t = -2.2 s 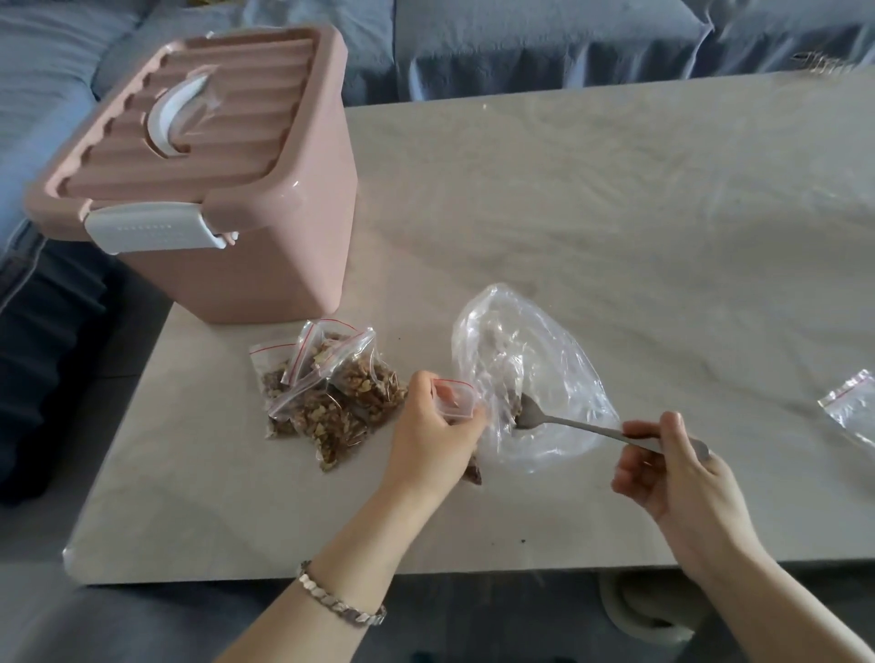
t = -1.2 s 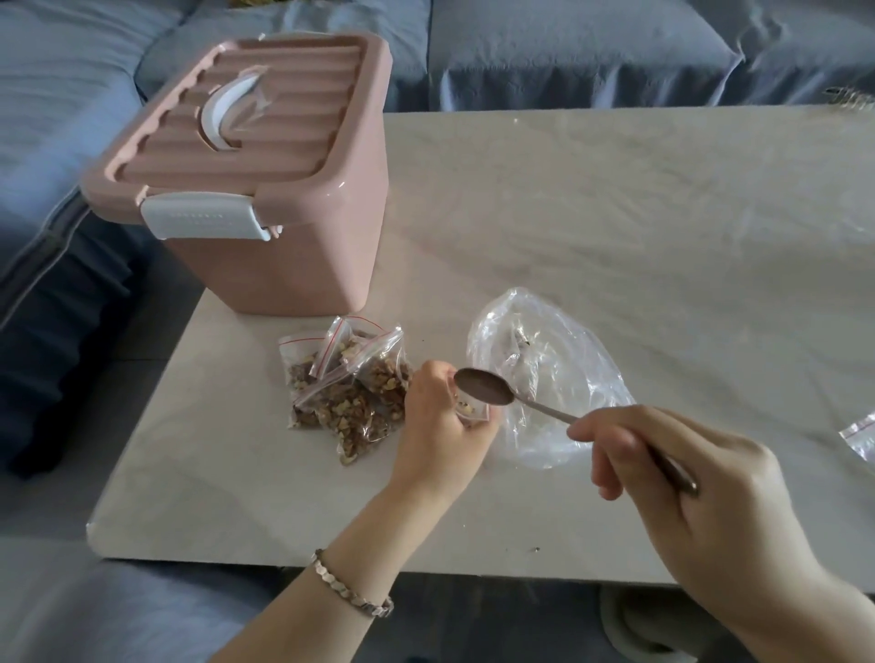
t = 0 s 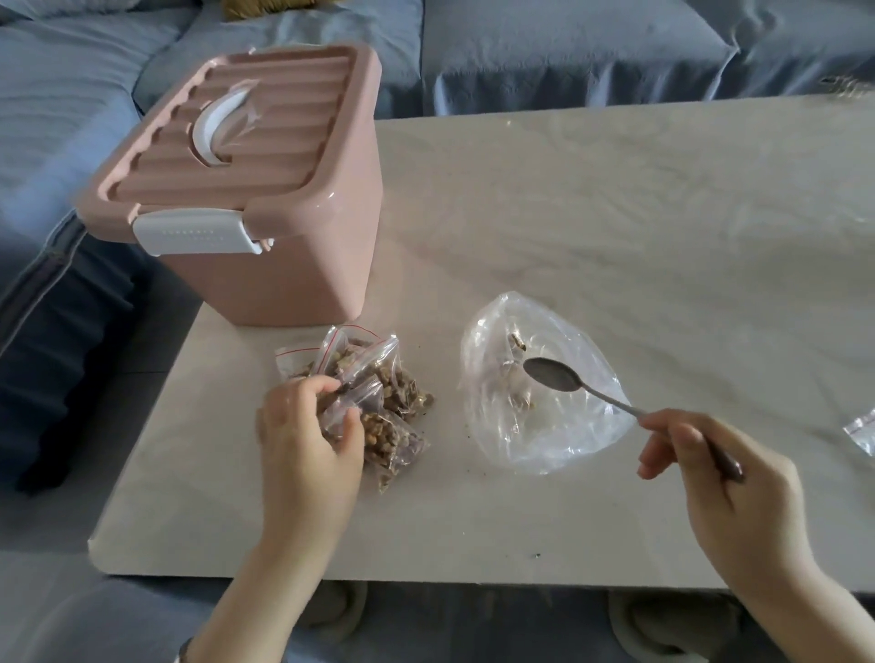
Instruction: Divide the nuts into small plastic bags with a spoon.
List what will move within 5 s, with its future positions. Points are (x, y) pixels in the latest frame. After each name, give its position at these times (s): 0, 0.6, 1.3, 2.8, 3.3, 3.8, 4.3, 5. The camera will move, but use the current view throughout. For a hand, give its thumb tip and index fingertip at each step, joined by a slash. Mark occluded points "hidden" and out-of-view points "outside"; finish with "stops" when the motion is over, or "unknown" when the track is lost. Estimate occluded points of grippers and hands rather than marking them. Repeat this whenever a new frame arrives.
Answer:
metal spoon: (622, 406) (603, 416) (600, 428) stops
large clear plastic bag: (544, 384) (553, 365) (513, 360) (552, 367) (562, 368) (539, 361) (551, 356) (551, 356)
small zip bag with red seal: (864, 433) (864, 433) (864, 433) (864, 433) (864, 433) (864, 433) outside (512, 405)
left hand: (345, 406)/(338, 391) (499, 366)/(481, 366) (452, 344)/(453, 338) (493, 349)/(491, 353) (504, 360)/(545, 298) (497, 357)/(491, 318) (585, 383)/(595, 385) (521, 399)/(519, 402)
right hand: (694, 414)/(639, 426) (634, 469)/(621, 459) (537, 322)/(539, 323) (538, 317)/(540, 301) (564, 304)/(571, 309) (662, 327)/(669, 312) (837, 437)/(850, 411) (537, 412)/(533, 377)

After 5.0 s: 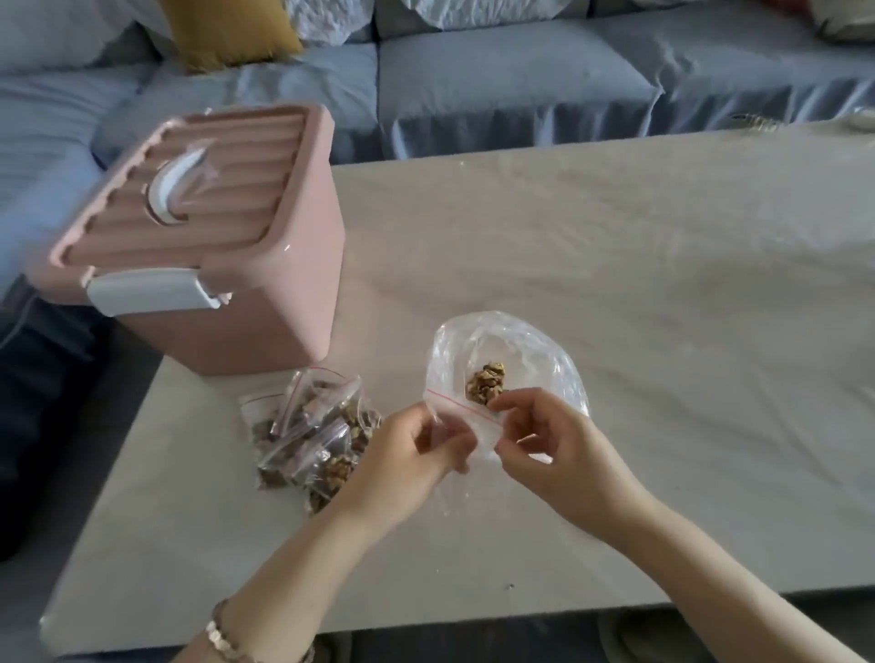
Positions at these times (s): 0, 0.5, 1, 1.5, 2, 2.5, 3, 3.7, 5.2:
metal spoon: (552, 453) (552, 453) (552, 453) (552, 453) (552, 453) (552, 453) (552, 453) (552, 453) (577, 418)
small zip bag with red seal: (462, 440) (447, 488) (461, 484) (462, 497) (450, 493) (444, 500) (454, 503) (464, 497) (431, 450)
left hand: (476, 432)/(473, 436) (473, 492)/(452, 486) (452, 462)/(450, 464) (473, 463)/(493, 471) (450, 468)/(494, 484) (467, 481)/(488, 494) (464, 484)/(486, 506) (516, 546)/(463, 406) (471, 440)/(436, 415)
right hand: (491, 444)/(482, 411) (458, 485)/(454, 475) (469, 481)/(480, 467) (462, 486)/(446, 493) (456, 491)/(443, 491) (462, 507)/(437, 496) (463, 490)/(460, 503) (478, 484)/(471, 482) (611, 453)/(589, 430)

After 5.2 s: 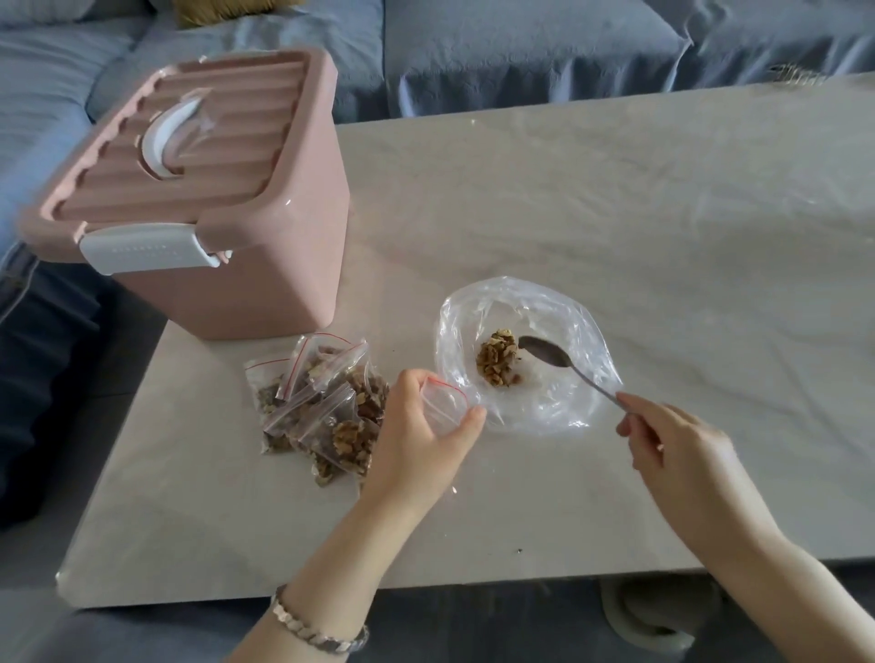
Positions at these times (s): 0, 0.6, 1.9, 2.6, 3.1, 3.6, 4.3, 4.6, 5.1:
metal spoon: (595, 385) (578, 350) (590, 407) (607, 374) (533, 361) (621, 355) (598, 400) (594, 415) (630, 406)
large clear plastic bag: (525, 355) (525, 355) (525, 355) (525, 355) (525, 355) (525, 355) (556, 364) (552, 364) (525, 363)
small zip bag with red seal: (446, 413) (471, 389) (456, 413) (457, 406) (466, 418) (455, 415) (489, 395) (488, 386) (446, 400)
left hand: (484, 405)/(449, 380) (508, 379)/(488, 364) (495, 407)/(465, 379) (485, 402)/(459, 380) (501, 414)/(469, 388) (492, 406)/(458, 383) (517, 370)/(488, 357) (513, 368)/(490, 352) (463, 388)/(443, 367)
right hand: (630, 421)/(607, 397) (614, 370)/(598, 361) (623, 408)/(608, 412) (679, 325)/(650, 372) (532, 309)/(590, 361) (689, 321)/(660, 348) (640, 408)/(613, 408) (635, 409)/(606, 417) (691, 391)/(661, 407)

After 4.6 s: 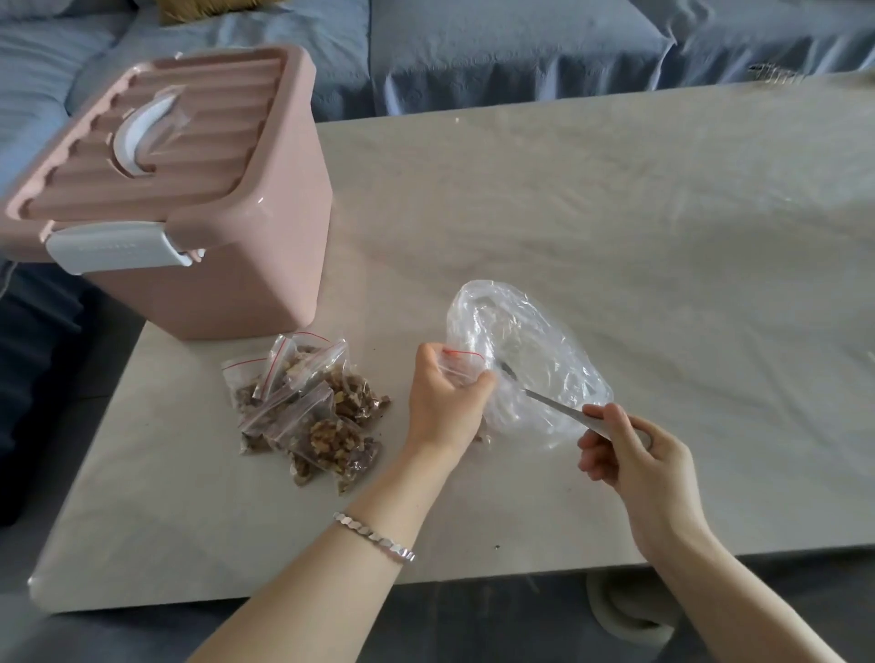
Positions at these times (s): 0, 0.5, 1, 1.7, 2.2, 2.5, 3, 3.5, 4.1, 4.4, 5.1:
metal spoon: (567, 410) (602, 401) (554, 430) (603, 383) (485, 385) (486, 399) (554, 352) (556, 354) (547, 385) (560, 370) (559, 392)
large clear plastic bag: (526, 361) (501, 360) (514, 359) (484, 368) (484, 368) (484, 368) (503, 355) (489, 350) (501, 363) (498, 351) (511, 361)
small zip bag with red seal: (465, 383) (423, 397) (445, 391) (418, 399) (427, 421) (426, 421) (432, 371) (403, 369) (424, 373) (413, 378) (437, 377)
left hand: (490, 365)/(467, 350) (441, 386)/(420, 365) (480, 373)/(453, 354) (446, 392)/(420, 366) (465, 413)/(430, 392) (460, 409)/(424, 386) (456, 348)/(436, 341) (412, 359)/(403, 348) (444, 357)/(418, 346) (427, 371)/(411, 356) (452, 357)/(429, 351)
right hand: (608, 404)/(580, 412) (661, 386)/(632, 402) (594, 432)/(563, 436) (694, 349)/(641, 380) (515, 319)/(508, 386) (531, 370)/(511, 407) (583, 361)/(565, 358) (601, 374)/(574, 367) (602, 403)/(571, 393) (613, 394)/(583, 384) (602, 408)/(571, 403)

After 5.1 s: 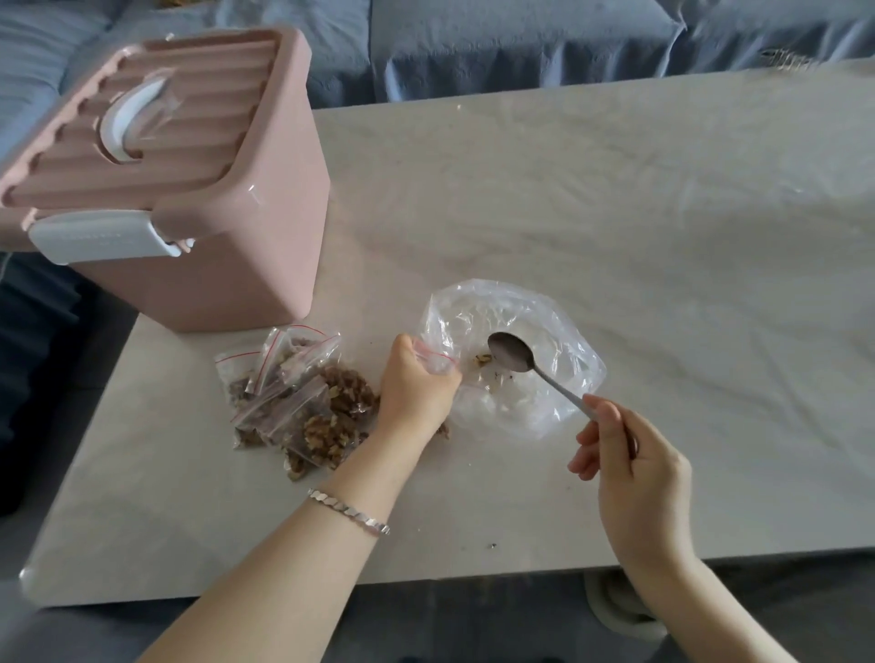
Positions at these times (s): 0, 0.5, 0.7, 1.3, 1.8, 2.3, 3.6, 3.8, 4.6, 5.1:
metal spoon: (561, 390) (555, 408) (576, 405) (567, 433) (570, 420) (582, 427) (553, 439) (545, 444) (544, 457) (543, 454)
large clear plastic bag: (511, 357) (516, 355) (504, 353) (510, 354) (493, 346) (481, 361) stops
small zip bag with red seal: (435, 372) (444, 367) (426, 373) (452, 370) (414, 350) (411, 404) (421, 413) (420, 408) (437, 416) (427, 416)
left hand: (451, 352)/(427, 345) (464, 346)/(441, 341) (438, 354)/(422, 347) (464, 345)/(450, 334) (420, 334)/(399, 322) (417, 374)/(393, 375) (455, 385)/(412, 377) (437, 383)/(408, 389) (472, 383)/(424, 379) (463, 417)/(410, 370)
right hand: (604, 407)/(572, 401) (613, 418)/(580, 422) (647, 415)/(609, 420) (613, 439)/(575, 445) (632, 432)/(598, 437) (650, 435)/(610, 442) (610, 452)/(575, 456) (601, 457)/(566, 461) (592, 473)/(557, 472) (594, 477)/(561, 476)

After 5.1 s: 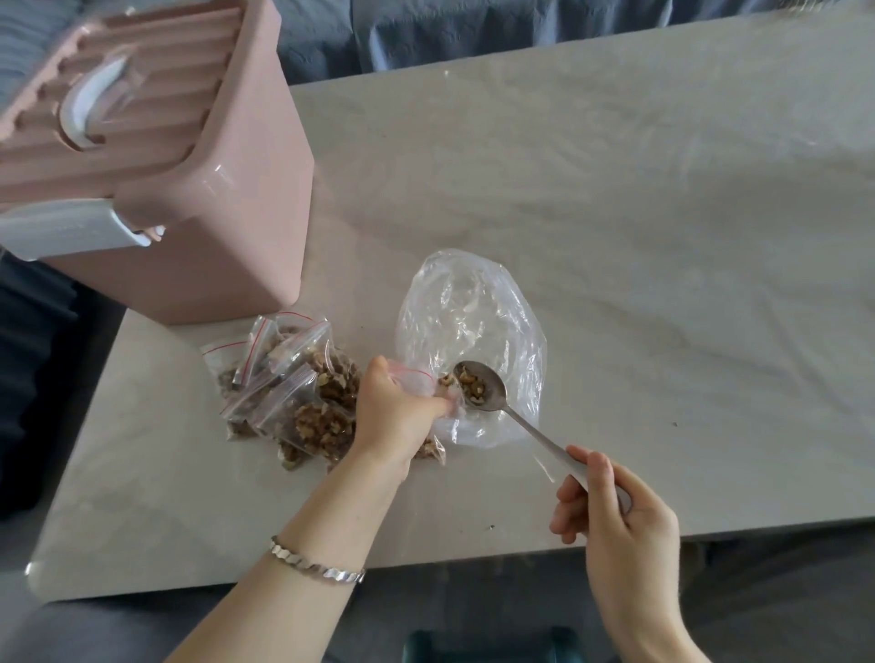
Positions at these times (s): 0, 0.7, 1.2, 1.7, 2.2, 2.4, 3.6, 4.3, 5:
metal spoon: (539, 435) (537, 433) (543, 423) (587, 385) (558, 343) (544, 315) (511, 307) (510, 360) (471, 345)
large clear plastic bag: (472, 346) (481, 343) (481, 335) (460, 308) stops
small zip bag with red seal: (421, 399) (425, 386) (423, 381) (427, 366) (410, 393) (412, 386) (385, 374) (387, 387) (422, 424)
left hand: (458, 399)/(403, 353) (445, 387)/(418, 361) (459, 374)/(424, 351) (463, 337)/(420, 330) (453, 378)/(419, 356) (452, 371)/(416, 344) (418, 350)/(381, 342) (429, 369)/(386, 350) (456, 423)/(442, 424)
right hand: (592, 455)/(558, 456) (590, 447)/(556, 448) (595, 436)/(560, 435) (658, 398)/(613, 404) (681, 292)/(617, 338) (644, 223)/(588, 289) (604, 306)/(560, 317) (523, 406)/(522, 376) (449, 383)/(437, 390)

